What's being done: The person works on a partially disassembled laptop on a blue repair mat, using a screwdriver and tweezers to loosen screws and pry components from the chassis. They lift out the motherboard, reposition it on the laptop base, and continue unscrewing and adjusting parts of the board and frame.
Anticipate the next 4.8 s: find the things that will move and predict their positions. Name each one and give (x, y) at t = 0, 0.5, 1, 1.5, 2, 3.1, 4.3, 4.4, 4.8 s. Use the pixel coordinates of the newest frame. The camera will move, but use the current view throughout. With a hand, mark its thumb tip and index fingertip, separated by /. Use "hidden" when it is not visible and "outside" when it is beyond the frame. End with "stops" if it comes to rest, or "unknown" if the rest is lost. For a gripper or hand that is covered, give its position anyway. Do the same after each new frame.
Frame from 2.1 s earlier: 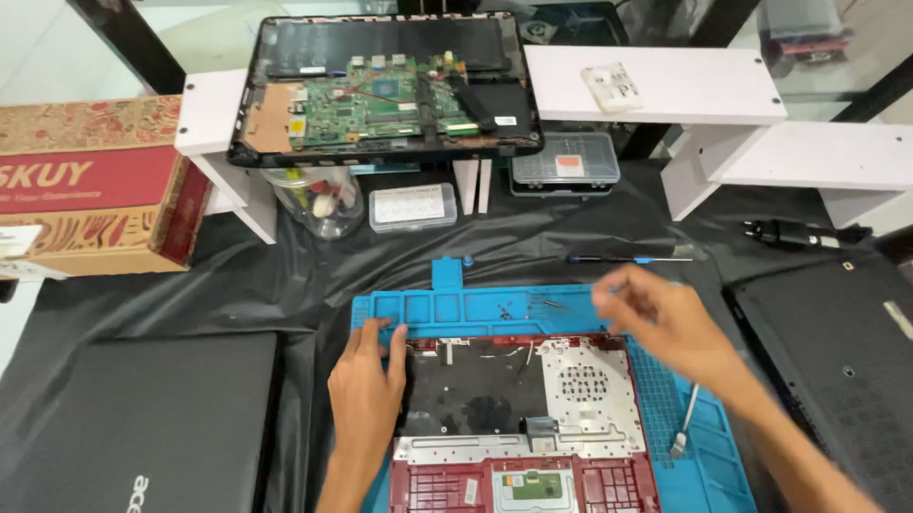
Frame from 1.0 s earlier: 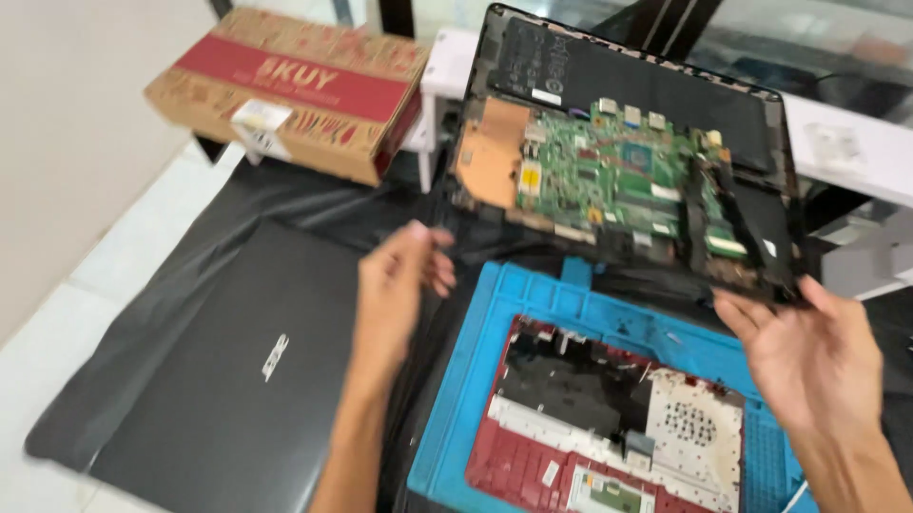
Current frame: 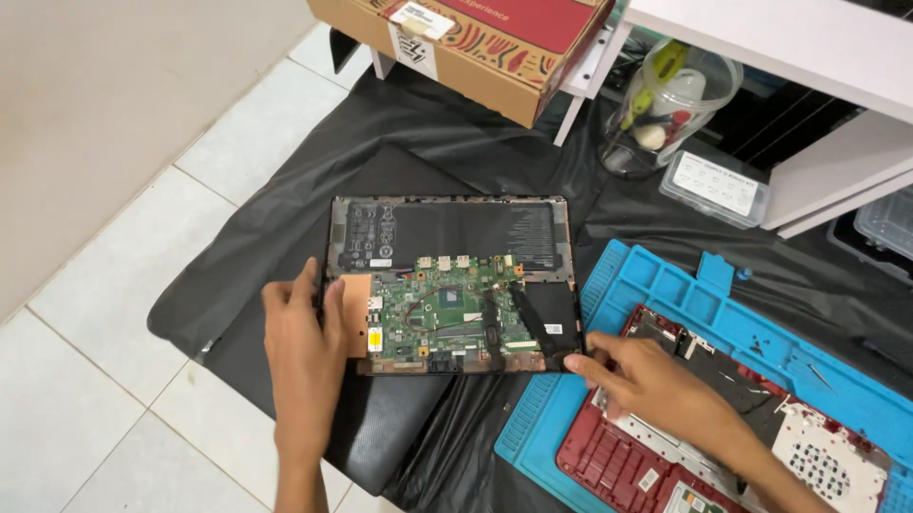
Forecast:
green motherboard: (448, 311) (451, 308) (470, 298) (465, 267) (459, 261) stops
black speaker module with red wire and plug: (532, 319) (533, 313) (571, 264) (849, 292) outside (873, 492) (774, 432) (769, 430) (767, 413)
long black speaker module with red wire: (491, 328) (501, 326) (609, 357) (776, 406) outside outside outside outside outside
left hand: (334, 283)/(311, 261) (401, 325)/(386, 288) (405, 321)/(372, 270) (427, 300)/(415, 265) (634, 399)/(615, 342) (858, 451)/(868, 499) (832, 457)/(838, 440) (830, 453)/(833, 436) (819, 441)/(827, 429)
right hand: (563, 364)/(595, 382) (513, 338)/(538, 302) (592, 287)/(565, 290) outside/(848, 284) outside outside/(900, 496) outside outside outside

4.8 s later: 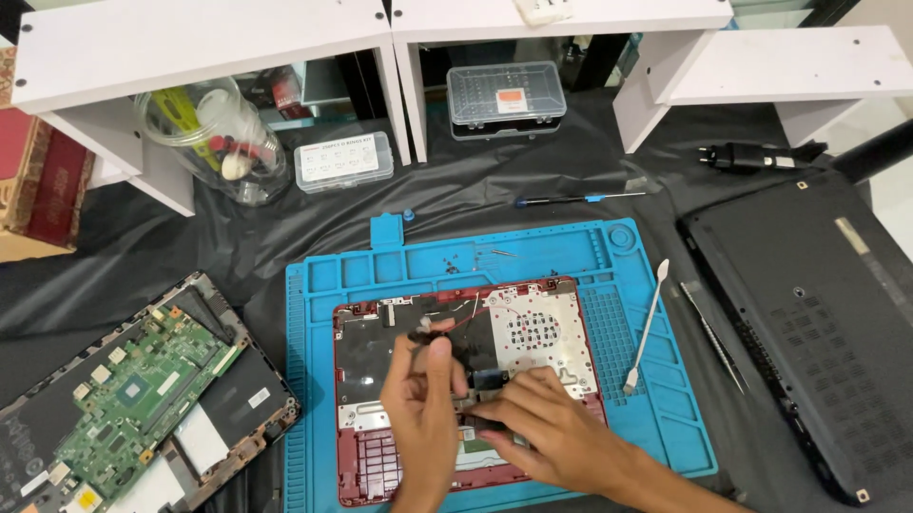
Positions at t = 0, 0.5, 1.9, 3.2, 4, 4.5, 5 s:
black speaker module with red wire and plug: (428, 339) (379, 418) (329, 484) (333, 470) (333, 427) (353, 365) (322, 364)
long black speaker module with red wire: (485, 423) (600, 396) (597, 414) (585, 406) (599, 372) (601, 330) (578, 328)
red laptop palmrest frame: (468, 390) (468, 390) (468, 390) (468, 390) (470, 374) (476, 327) (456, 329)
thin dark metal pry tool: (713, 338) (713, 338) (713, 338) (713, 338) (713, 338) (713, 338) (687, 326)
left hand: (441, 345)/(449, 327) (377, 410)/(387, 400) (344, 477)/(320, 452) (339, 496)/(321, 443) (347, 399)/(343, 378) (370, 349)/(329, 311) (319, 377)/(311, 332)
right hand: (487, 444)/(478, 415) (599, 421)/(598, 391) (594, 430)/(592, 402) (591, 413)/(599, 376) (613, 378)/(618, 378) (604, 340)/(609, 327) (699, 352)/(707, 336)

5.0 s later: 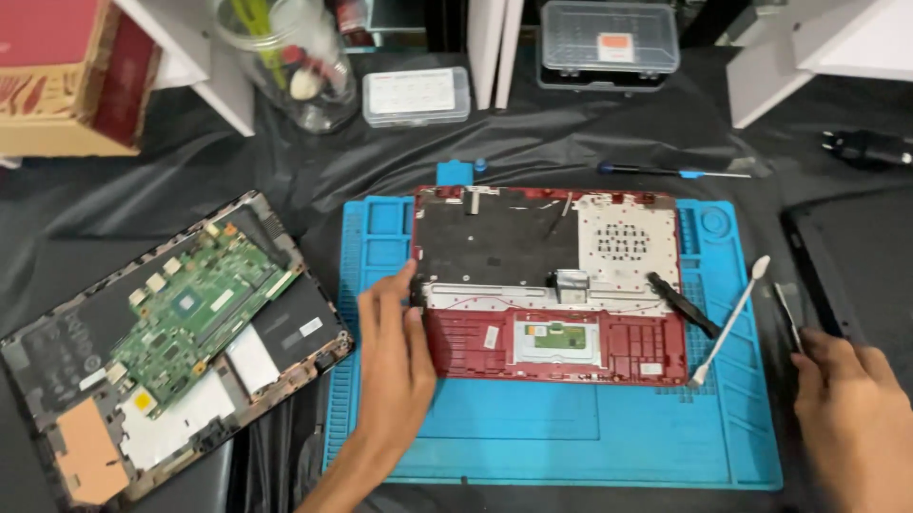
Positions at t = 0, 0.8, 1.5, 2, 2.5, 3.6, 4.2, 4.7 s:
black speaker module with red wire and plug: (417, 296) (416, 323) (423, 321) (413, 321) (419, 329) (432, 313) (433, 306) (433, 306)
thin dark metal pry tool: (792, 325) (528, 352) (516, 344) (514, 358) (521, 346) (592, 350) (594, 309) (593, 323)
left hand: (412, 309)/(409, 263) (413, 329)/(419, 297) (417, 332)/(425, 300) (426, 338)/(432, 311) (431, 342)/(439, 318) (482, 363)/(489, 314) (492, 356)/(494, 310) (497, 353)/(508, 312)
right hand: (805, 355)/(817, 340) (508, 359)/(510, 347) (497, 353)/(503, 334) (499, 361)/(505, 345) (505, 355)/(510, 334) (566, 358)/(580, 339) (571, 322)/(588, 304) (571, 333)/(587, 313)

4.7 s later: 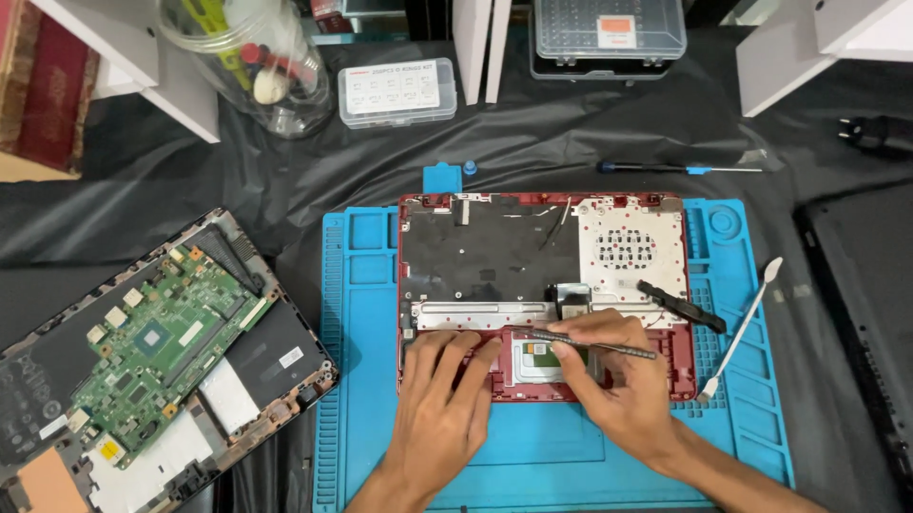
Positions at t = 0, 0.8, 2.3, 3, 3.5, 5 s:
thin dark metal pry tool: (585, 342) (598, 363) (598, 370) (597, 344) (601, 345) (674, 361)
left hand: (482, 384)/(492, 340) (495, 341)/(498, 339) (491, 352)/(500, 329) (489, 352)/(500, 330) (498, 353)/(514, 324) (530, 368)/(566, 321)
right hand: (562, 355)/(578, 335) (574, 371)/(590, 359) (574, 379)/(591, 361) (576, 355)/(590, 337) (579, 353)/(594, 338) (639, 368)/(657, 355)

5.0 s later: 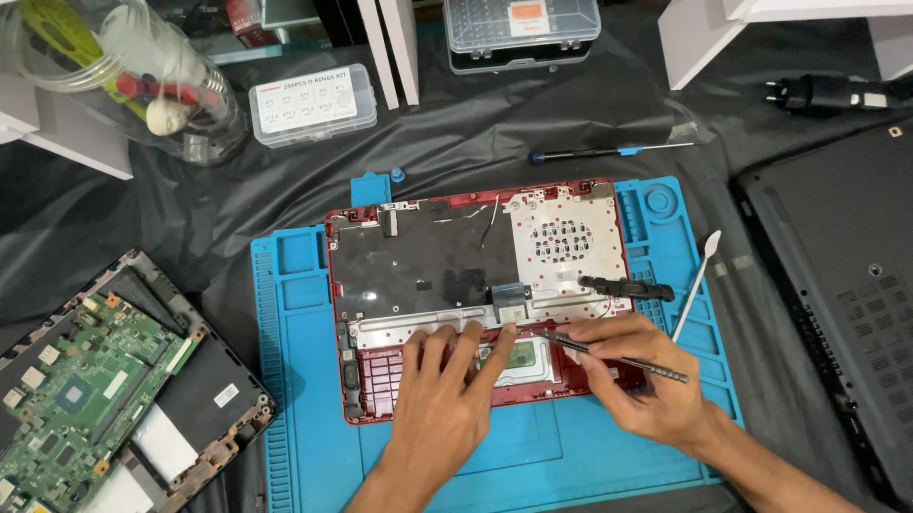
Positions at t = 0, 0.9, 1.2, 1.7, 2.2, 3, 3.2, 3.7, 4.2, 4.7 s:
thin dark metal pry tool: (613, 353) (610, 352) (608, 358) (610, 345) (604, 348) (602, 350) (601, 350) (595, 367) (595, 365) (603, 338)
right hand: (583, 364)/(596, 350) (584, 361)/(596, 350) (583, 368)/(593, 355) (581, 355)/(597, 339) (582, 357)/(598, 343) (580, 360)/(595, 344) (578, 357)/(594, 342) (575, 373)/(583, 363) (574, 375)/(580, 364) (580, 349)/(592, 330)

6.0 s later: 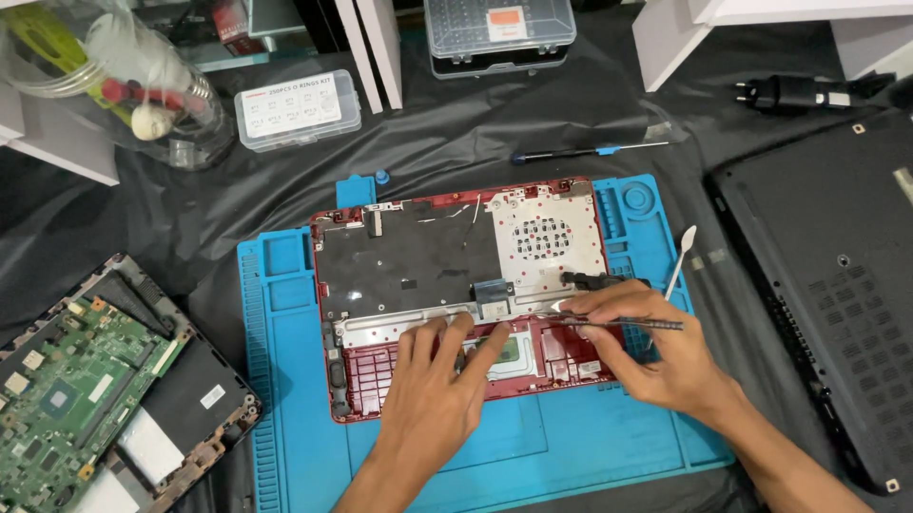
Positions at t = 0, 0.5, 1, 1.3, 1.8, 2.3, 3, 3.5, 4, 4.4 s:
long black speaker module with red wire: (599, 282) (599, 282) (599, 282) (599, 282) (599, 282) (630, 307) (635, 328) (627, 326) (618, 331) (620, 335)
thin dark metal pry tool: (609, 321) (619, 302) (631, 298) (632, 303) (728, 292) (646, 306) (649, 324) (642, 322) (642, 312) (648, 310)
left hand: (478, 371)/(500, 326) (486, 371)/(512, 326) (518, 367)/(535, 325) (514, 360)/(536, 330) (537, 365)/(553, 328) (533, 365)/(552, 333) (564, 359)/(587, 332) (567, 360)/(592, 325) stops
right hand: (589, 335)/(598, 314) (602, 319)/(613, 301) (610, 315)/(625, 295) (610, 318)/(621, 300) (679, 301)/(686, 290) (633, 327)/(632, 285) (636, 345)/(634, 302) (615, 335)/(628, 296) (620, 316)/(629, 300) (632, 330)/(632, 301)

